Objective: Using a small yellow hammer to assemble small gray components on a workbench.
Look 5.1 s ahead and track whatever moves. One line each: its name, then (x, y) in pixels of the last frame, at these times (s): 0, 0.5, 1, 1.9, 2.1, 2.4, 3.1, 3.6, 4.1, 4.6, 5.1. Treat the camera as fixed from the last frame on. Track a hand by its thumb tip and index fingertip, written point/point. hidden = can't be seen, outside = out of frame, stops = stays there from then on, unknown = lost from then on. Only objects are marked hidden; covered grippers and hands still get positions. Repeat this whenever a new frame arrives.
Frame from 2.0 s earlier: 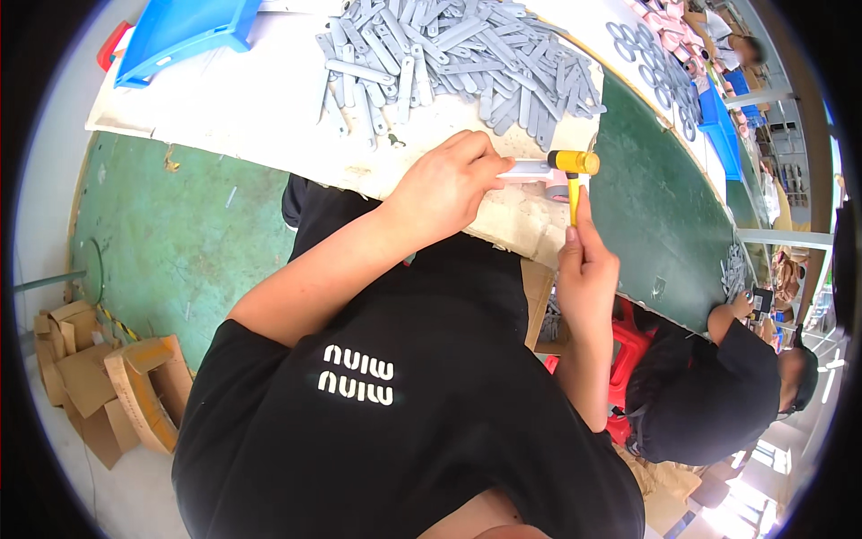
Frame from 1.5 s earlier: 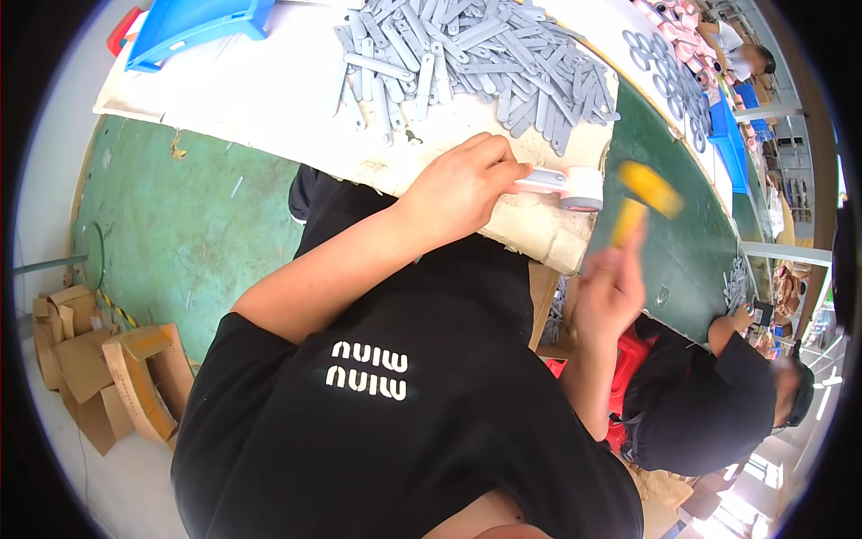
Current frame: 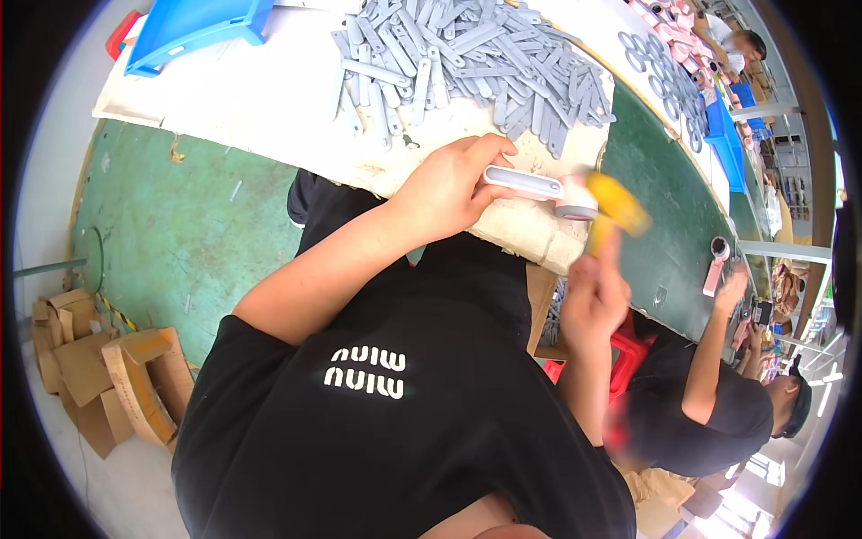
small yellow hammer: (605, 226) (637, 232) (621, 242) (718, 269) (730, 274) (648, 237) (614, 225) (578, 236) (592, 180) (583, 187) (579, 191)
pink handheld fan: (545, 190) (512, 178) outside hidden hidden hidden hidden hidden hidden hidden hidden
pink handheld fan: (715, 267) (715, 267) (715, 267) (713, 265) (702, 251) (578, 219) (510, 192) (510, 192) (520, 210) (530, 212) (480, 166)
gray plastic strip: hidden hidden hidden (334, 93) (334, 93) (334, 93) (343, 44) (513, 253) (534, 202) (537, 204) (547, 209)
left hand: (504, 190)/(510, 150) (476, 138)/(473, 158) outside (325, 126)/(330, 108) (316, 128)/(336, 90) (336, 113)/(326, 93) (313, 83)/(311, 83) (532, 268)/(525, 260) (519, 206)/(532, 180) (510, 206)/(519, 191) (535, 215)/(535, 206)
right hand: (586, 259)/(601, 222) (625, 254)/(632, 228) (608, 263)/(622, 233) (706, 269)/(709, 270) (714, 263)/(710, 258) (633, 242)/(620, 243) (583, 239)/(583, 217) (542, 250)/(532, 253) (562, 203)/(558, 211) (556, 203)/(557, 198) (556, 204)/(556, 201)

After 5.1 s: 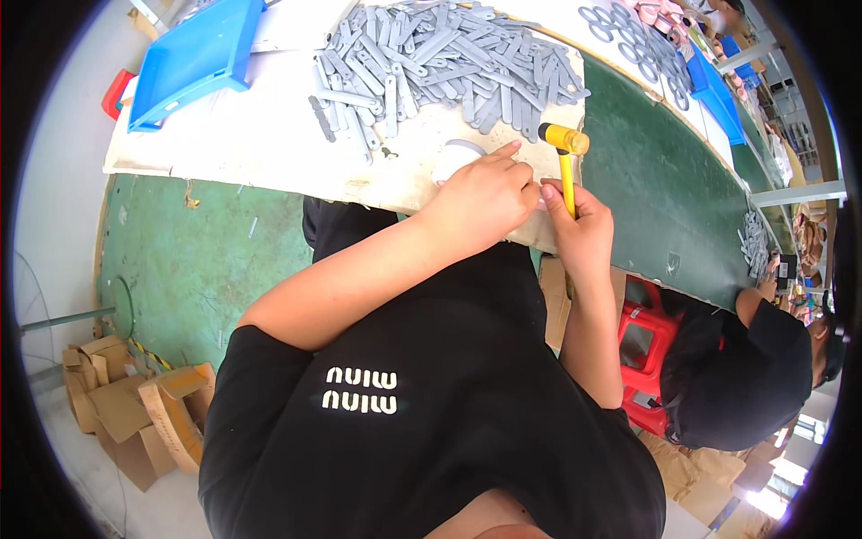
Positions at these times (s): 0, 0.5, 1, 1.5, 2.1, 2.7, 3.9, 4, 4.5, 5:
small yellow hammer: (566, 170) (629, 245) (601, 232) (628, 233) (594, 220) (566, 209) (630, 213) (628, 211) (657, 229) (758, 240)
pink handheld fan: (465, 164) (468, 164) (465, 163) (467, 163) (543, 198) (541, 196) (444, 13) outside hidden hidden
pink handheld fan: hidden hidden hidden hidden (726, 216) (726, 216) (726, 216) (726, 216) (726, 216) (743, 230)
gray plastic strip: (537, 193) (547, 196) (546, 196) (551, 211) (521, 182) (524, 184) hidden hidden hidden hidden
left hand: (523, 200)/(522, 192) (515, 204)/(524, 193) (516, 200)/(521, 195) (522, 207)/(534, 198) (506, 189)/(525, 143) (510, 188)/(527, 144) outside/(402, 12) outside (461, 79)/(474, 57) (303, 112)/(306, 85)
right hand: (544, 187)/(545, 185) (611, 273)/(627, 237) (595, 263)/(604, 226) (616, 263)/(630, 226) (591, 253)/(597, 211) (573, 249)/(574, 209) (622, 236)/(633, 211) (621, 234)/(631, 208) (647, 241)/(655, 226) (728, 227)/(735, 221)

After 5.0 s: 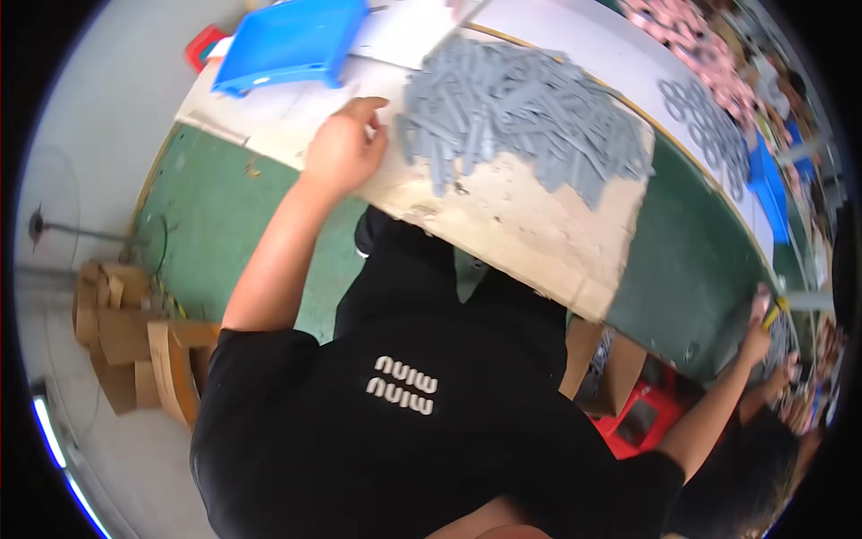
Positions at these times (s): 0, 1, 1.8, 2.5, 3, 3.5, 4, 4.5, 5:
small yellow hammer: (772, 315) (635, 287) (622, 228) (600, 230) (647, 303) (595, 278) (627, 296) (633, 272) (631, 265)
pink handheld fan: (760, 305) (530, 232) (548, 247) (512, 221) (509, 218) (514, 221) (586, 233) stops
gray plastic strip: hidden (562, 272) (559, 239) (569, 245) (574, 246) (569, 246) (567, 233) (564, 225) (571, 227)
left hand: (364, 135)/(370, 109) (550, 269)/(555, 245) (531, 244)/(539, 228) (539, 250)/(556, 233) (541, 247)/(556, 237) (543, 248)/(556, 238) (531, 255)/(550, 253) (544, 233)/(564, 189) (542, 238)/(557, 216)
right hand: (746, 300)/(753, 295) (598, 291)/(588, 269) (585, 247)/(580, 245) (580, 246)/(579, 239) (619, 324)/(648, 295) (594, 310)/(609, 275) (608, 321)/(631, 288) (616, 298)/(641, 261) (615, 298)/(639, 260)

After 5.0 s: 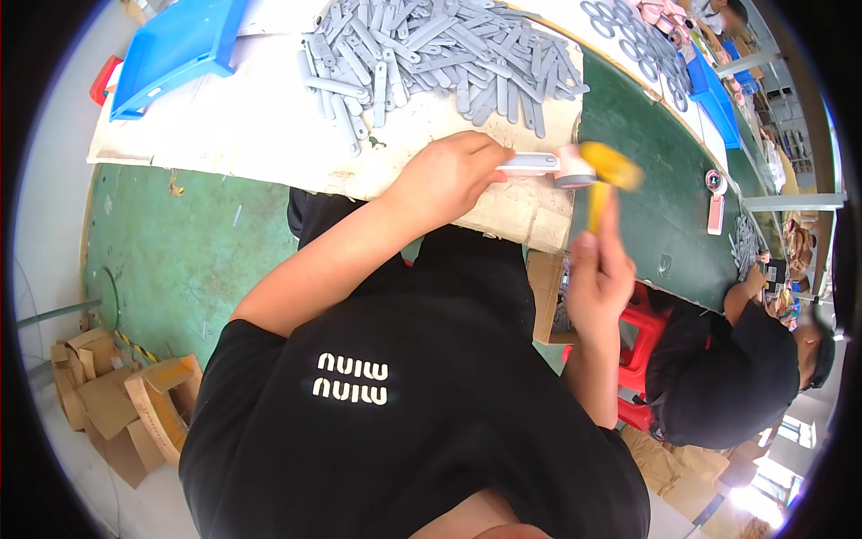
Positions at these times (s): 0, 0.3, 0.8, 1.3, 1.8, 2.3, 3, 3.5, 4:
small yellow hammer: (599, 195) (586, 191) (577, 187) (624, 201) (621, 197) (619, 199) (717, 224) (722, 200) (613, 202)
pink handheld fan: (547, 166) (541, 169) (542, 171) (550, 170) (541, 169) outside hidden hidden hidden
pink handheld fan: (715, 202) (715, 202) (715, 202) (715, 202) (715, 202) (715, 202) (715, 202) (701, 194) (519, 186)
left hand: (496, 177)/(509, 151) (493, 174)/(508, 156) (492, 173)/(508, 157) (490, 172)/(512, 157) (493, 182)/(499, 165) outside (332, 203)/(341, 196) (330, 171)/(340, 157) (340, 143)/(360, 133)
right hand: (587, 232)/(608, 189) (587, 231)/(596, 187) (575, 226)/(586, 185) (599, 233)/(623, 194) (607, 222)/(622, 190) (605, 225)/(620, 192) (699, 228)/(714, 231) (710, 205)/(708, 200) (599, 208)/(573, 205)

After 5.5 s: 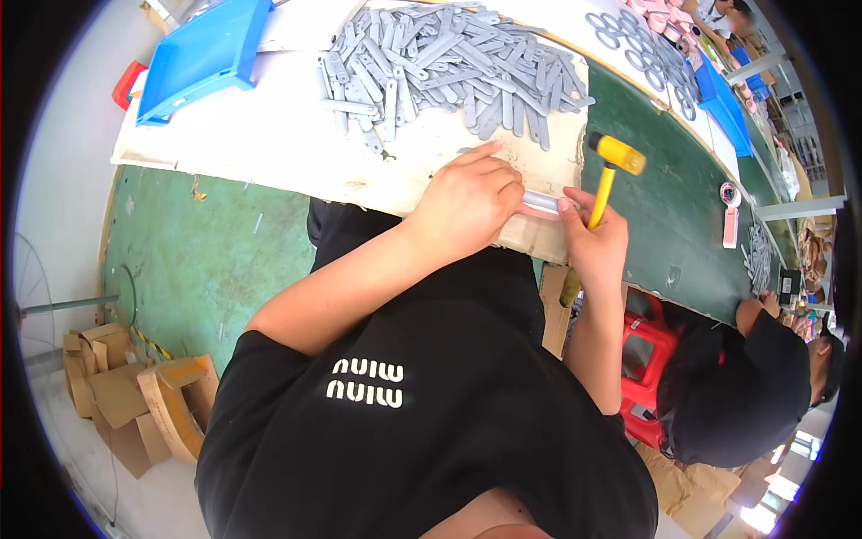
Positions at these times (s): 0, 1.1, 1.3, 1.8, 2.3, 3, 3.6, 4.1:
small yellow hammer: (605, 187) (606, 238) (592, 234) (592, 236) (613, 232) (623, 214) (632, 207) (593, 205)
pink handheld fan: (528, 210) (532, 207) (481, 175) (486, 176) (559, 189) (551, 186) (546, 187) (539, 189)
gray plastic strip: (540, 202) (554, 206) (551, 205) (555, 207) (530, 180) (536, 182) stops
left hand: (517, 207)/(515, 194) (518, 211)/(532, 195) (518, 210)/(529, 194) (519, 211)/(534, 195) (499, 208)/(532, 198) (504, 193)/(522, 180) stops
right hand: (562, 201)/(563, 196) (602, 271)/(613, 234) (590, 272)/(602, 236) (592, 266)/(599, 225) (600, 260)/(614, 227) (613, 253)/(624, 211) (613, 244)/(634, 202) (593, 248)/(600, 205)

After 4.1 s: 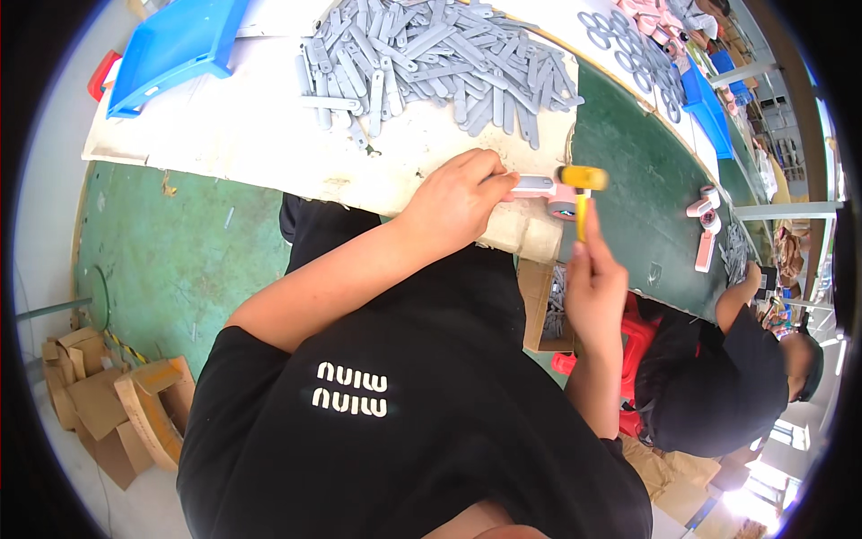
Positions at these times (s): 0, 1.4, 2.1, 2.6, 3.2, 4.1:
small yellow hammer: (582, 205) (618, 220) (626, 214) (604, 204) (710, 228) (566, 181)
pink handheld fan: (539, 193) (547, 195) (529, 189) outside hidden hidden
pink handheld fan: (706, 243) (706, 243) (706, 243) (706, 243) (706, 243) (465, 190)
gray plastic strip: (529, 183) (529, 184) (509, 178) hidden hidden hidden
gray plastic strip: (329, 102) (329, 102) (329, 102) (329, 102) (329, 102) (350, 98)
left hand: (498, 194)/(511, 181) (495, 195)/(520, 178) (487, 188)/(488, 173) outside (380, 187)/(398, 169) (347, 116)/(361, 96)
right hand: (581, 248)/(589, 205) (595, 255)/(620, 219) (606, 237)/(628, 211) (594, 227)/(607, 198) (691, 236)/(711, 236) (568, 191)/(529, 186)

